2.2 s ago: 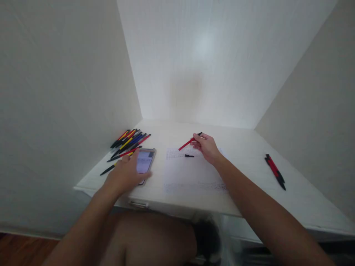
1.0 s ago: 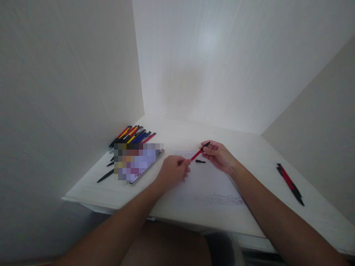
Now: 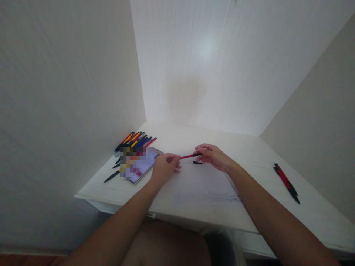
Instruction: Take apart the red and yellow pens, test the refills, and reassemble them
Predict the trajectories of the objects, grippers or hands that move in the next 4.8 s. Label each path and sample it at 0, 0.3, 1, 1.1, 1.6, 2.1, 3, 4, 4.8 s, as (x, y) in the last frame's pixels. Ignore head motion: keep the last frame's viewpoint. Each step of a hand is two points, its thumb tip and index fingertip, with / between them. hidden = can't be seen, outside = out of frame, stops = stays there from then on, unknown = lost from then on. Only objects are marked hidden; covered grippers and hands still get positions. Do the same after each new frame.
red pen barrel: (186, 157) (188, 156) (188, 153) (187, 153) (183, 152) (180, 155) (181, 155) (181, 161) (179, 161)
black pen grip tip: (197, 154) (201, 156) (198, 153) (200, 152) (208, 147) (207, 145) (209, 153) hidden (208, 159)
thin pen refill: hidden hidden hidden hidden (196, 149) (191, 163) (191, 163) (187, 169) (190, 159)
left hand: (180, 156)/(180, 161) (182, 156)/(181, 156) (182, 153)/(180, 153) (181, 153)/(180, 154) (178, 153)/(177, 155) (174, 154)/(174, 158) (177, 155)/(174, 157) (176, 176)/(177, 174) unknown
right hand: (198, 150)/(198, 152) (197, 150)/(201, 159) (197, 150)/(197, 156) (197, 154)/(198, 153) (203, 147)/(205, 147) (204, 143)/(205, 148) (209, 157)/(205, 152) (191, 165)/(185, 168) (188, 169)/(185, 169)

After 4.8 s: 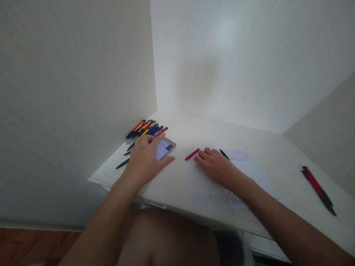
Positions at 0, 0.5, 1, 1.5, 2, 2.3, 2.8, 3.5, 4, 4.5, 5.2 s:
smartphone: (161, 151) (161, 152) (158, 156) (162, 158) stops
thin pen refill: (206, 154) (209, 147) (219, 141) (217, 142) (218, 139) (219, 139) (226, 138) (229, 135) (226, 138) (220, 142) (209, 147)
right hand: (202, 163)/(198, 163) (218, 152)/(203, 145) (220, 141)/(215, 143) (219, 142)/(216, 148) (219, 140)/(216, 146) (219, 139)/(216, 143) (225, 133)/(225, 136) (227, 132)/(228, 135) (224, 132)/(225, 140) (216, 139)/(218, 144) (206, 148)/(208, 150)

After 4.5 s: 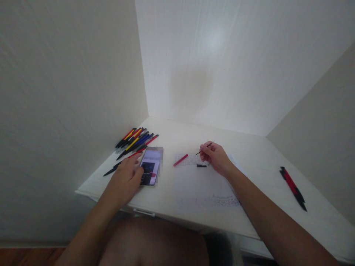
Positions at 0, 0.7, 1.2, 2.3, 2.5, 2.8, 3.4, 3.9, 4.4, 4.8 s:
thin pen refill: (204, 149) (196, 153) (192, 152) (198, 158) (199, 158) (199, 161) stops
left hand: (144, 166)/(146, 156) (188, 222)/(191, 200) (193, 229)/(193, 200) (197, 228)/(191, 204) (208, 206)/(194, 194) (198, 205)/(191, 189) (198, 209)/(190, 184) stops
right hand: (201, 146)/(204, 150) (193, 154)/(195, 156) (185, 156)/(188, 158) (189, 159)/(187, 161) (188, 162)/(187, 161) (188, 164)/(187, 162) stops

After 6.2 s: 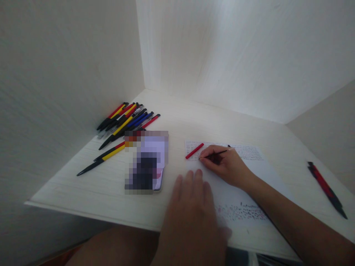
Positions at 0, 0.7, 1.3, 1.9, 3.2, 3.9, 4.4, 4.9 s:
thin pen refill: (216, 154) (218, 153) (217, 154) (217, 154) (240, 140) (245, 151) (245, 161) (244, 176)
left hand: (228, 228)/(207, 184) (226, 228)/(207, 185) (223, 227)/(207, 186) (222, 226)/(207, 187) (226, 232)/(207, 187) (222, 228)/(208, 187) (228, 221)/(211, 189) (220, 188)/(218, 177)
right hand: (203, 160)/(202, 161) (203, 159)/(202, 161) (203, 160)/(202, 161) (203, 160)/(202, 161) (221, 142)/(220, 141) (230, 155)/(225, 155) unknown

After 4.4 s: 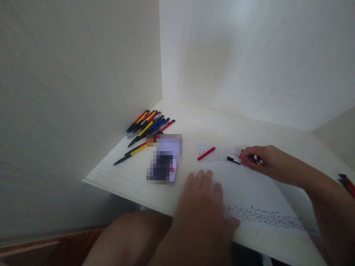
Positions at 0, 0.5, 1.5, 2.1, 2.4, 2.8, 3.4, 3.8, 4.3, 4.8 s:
thin pen refill: (253, 163) (250, 175) (254, 169) (247, 150) (243, 154) (239, 160) (237, 167) (237, 167) (238, 165) (256, 135)
left hand: (236, 219)/(221, 188) (227, 185)/(226, 176) (224, 182)/(226, 182) (223, 182)/(226, 183) (223, 181)/(226, 184) (224, 182)/(226, 185) (224, 184)/(228, 187) (226, 182)/(227, 185) (225, 181)/(224, 183) (221, 183)/(221, 177)

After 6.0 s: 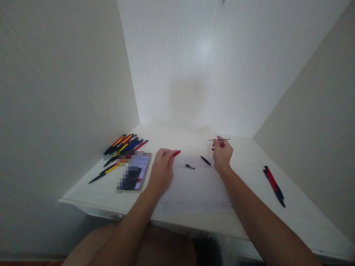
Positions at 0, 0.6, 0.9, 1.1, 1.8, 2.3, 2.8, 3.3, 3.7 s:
red pen barrel: (175, 154) (177, 162) (179, 167) (183, 164) (182, 177) stops
black pen grip tip: (206, 160) (206, 160) (206, 160) (206, 160) (206, 160) (206, 160) (209, 161) (179, 165) (176, 171)
thin pen refill: (220, 140) (215, 140) (213, 140) (211, 141) (209, 143) (216, 143) (228, 142) (196, 143) (186, 153)
left hand: (172, 157)/(177, 154) (176, 167)/(182, 165) (176, 166)/(182, 163) (179, 166)/(183, 162) (178, 177)/(182, 178) (182, 168)/(185, 165) (208, 160)/(208, 159) (180, 167)/(181, 165) (173, 171)/(174, 171)
right hand: (214, 138)/(217, 137) (209, 140)/(211, 139) (208, 141)/(210, 140) (205, 142)/(207, 142) (203, 144)/(205, 143) (211, 142)/(213, 142) (224, 139)/(225, 140) (191, 146)/(192, 143) (181, 161)/(181, 155)

